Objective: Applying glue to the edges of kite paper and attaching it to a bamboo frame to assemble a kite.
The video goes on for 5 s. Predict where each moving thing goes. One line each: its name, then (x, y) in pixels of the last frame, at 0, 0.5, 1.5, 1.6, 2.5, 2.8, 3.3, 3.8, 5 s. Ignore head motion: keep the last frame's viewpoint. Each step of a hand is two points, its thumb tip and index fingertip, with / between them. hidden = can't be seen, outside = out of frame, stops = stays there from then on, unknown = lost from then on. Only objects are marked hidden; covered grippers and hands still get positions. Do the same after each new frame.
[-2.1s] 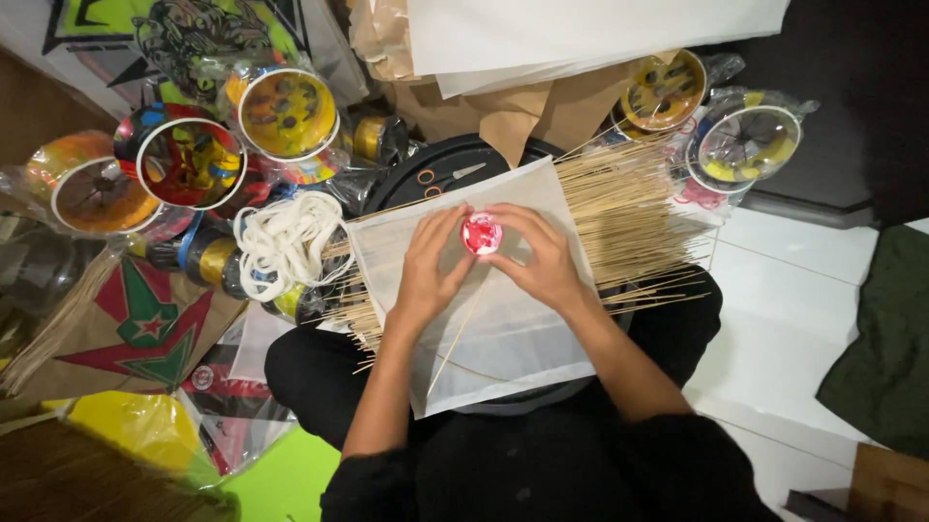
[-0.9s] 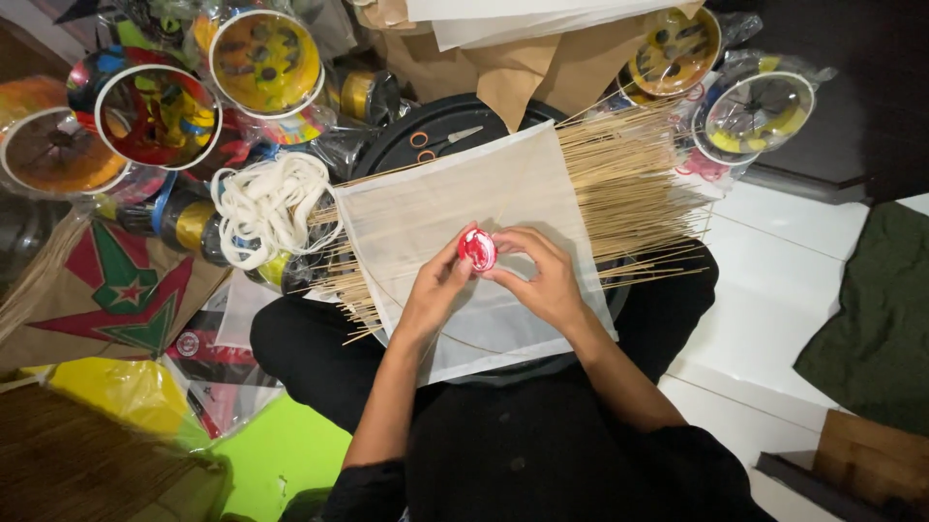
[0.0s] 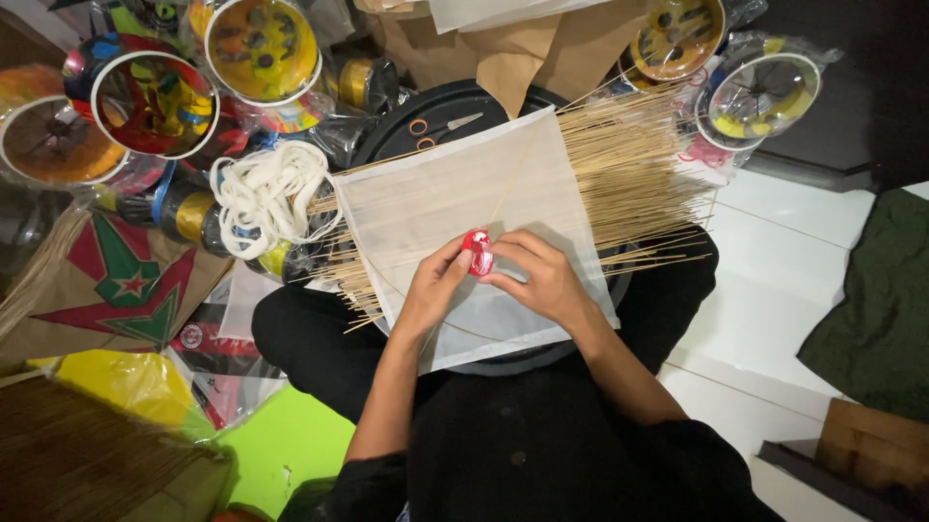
small red and white glue container: (478, 252) (480, 256) (590, 181) (619, 170) (619, 169) hidden hidden hidden (619, 170)
left hand: (466, 254)/(480, 235) (470, 255)/(486, 239) (525, 244)/(510, 200) (524, 252)/(507, 201) (563, 204)/(552, 152) stops
right hand: (482, 274)/(485, 251) (484, 278)/(488, 260) (575, 196)/(613, 157) (603, 190)/(645, 146) (577, 191)/(601, 158) (557, 180)/(569, 152) (554, 171)/(564, 147) (552, 168)/(565, 147) (614, 187)/(625, 155)

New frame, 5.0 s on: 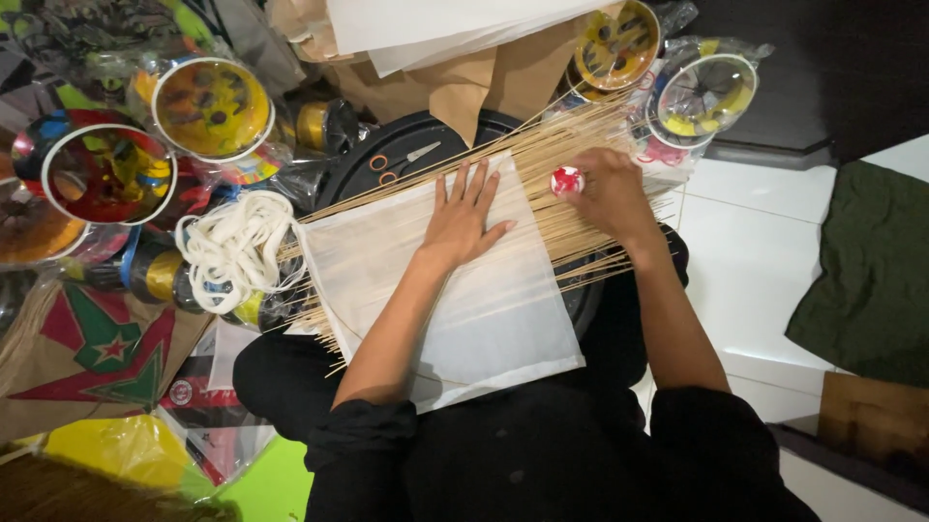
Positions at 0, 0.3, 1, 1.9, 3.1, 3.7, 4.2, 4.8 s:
small red and white glue container: (566, 181) (566, 184) (566, 183) (575, 173) (581, 167) stops
right hand: (564, 198)/(569, 166) (569, 207)/(570, 190) (567, 201)/(580, 190) (570, 195)/(570, 158) (499, 191)/(507, 150) (500, 188)/(505, 149) (512, 199)/(516, 168) (509, 201)/(512, 179)

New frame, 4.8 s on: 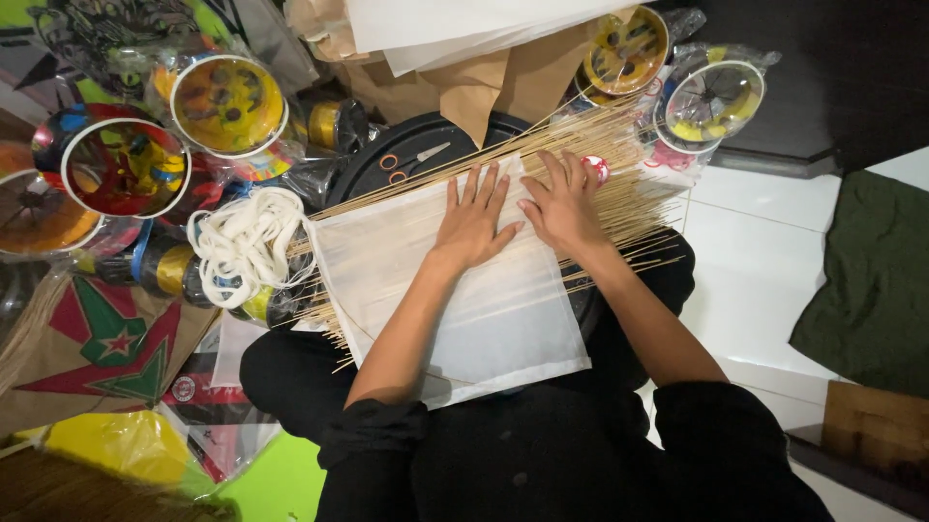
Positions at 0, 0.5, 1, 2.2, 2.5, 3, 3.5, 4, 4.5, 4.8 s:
right hand: (520, 203)/(524, 181) (521, 206)/(525, 187) (514, 183)/(519, 159) (518, 198)/(522, 169) (514, 199)/(514, 169) (512, 197)/(514, 168) (513, 194)/(520, 158) (518, 184)/(530, 154) (521, 216)/(525, 188) (519, 208)/(528, 193)

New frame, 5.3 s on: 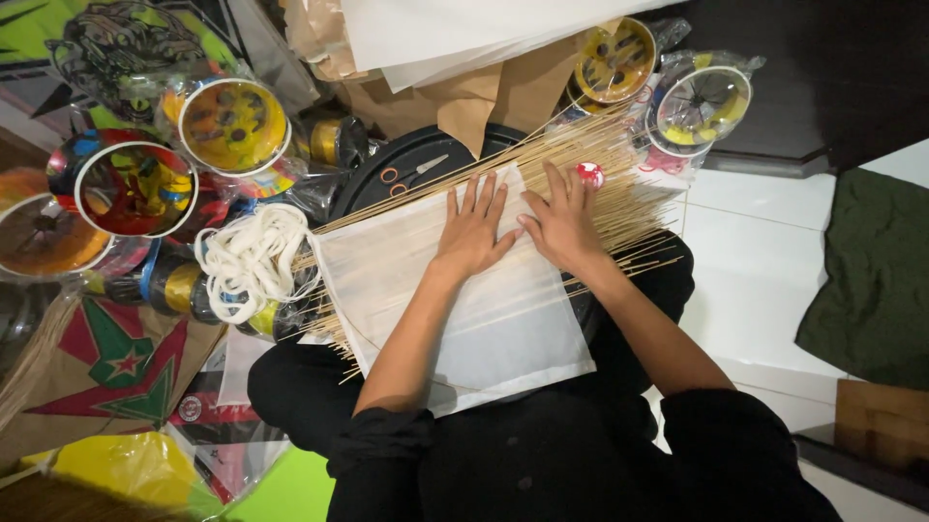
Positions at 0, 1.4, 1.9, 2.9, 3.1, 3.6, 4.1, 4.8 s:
small red and white glue container: (588, 177) (536, 198) (533, 211) (529, 215) (528, 215) (536, 210) (584, 178) (587, 178)
left hand: (518, 235)/(503, 188) (538, 228)/(525, 176) (537, 233)/(532, 179) (531, 240)/(533, 191) (528, 240)/(530, 191) (538, 238)/(522, 176) (535, 260)/(524, 212) (534, 261)/(522, 212)
right hand: (519, 218)/(526, 195) (531, 221)/(540, 201) (532, 233)/(548, 202) (529, 237)/(535, 220) (531, 236)/(537, 226) (532, 234)/(564, 177) (557, 210)/(570, 180) (530, 230)/(537, 210)

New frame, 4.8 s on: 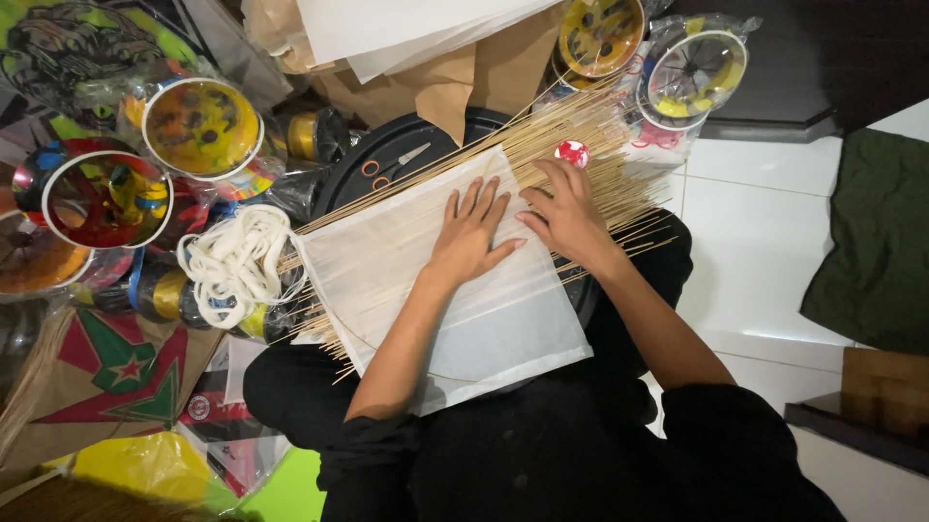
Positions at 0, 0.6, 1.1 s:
right hand: (515, 214)/(521, 193) (516, 221)/(525, 203) (521, 231)/(533, 216)

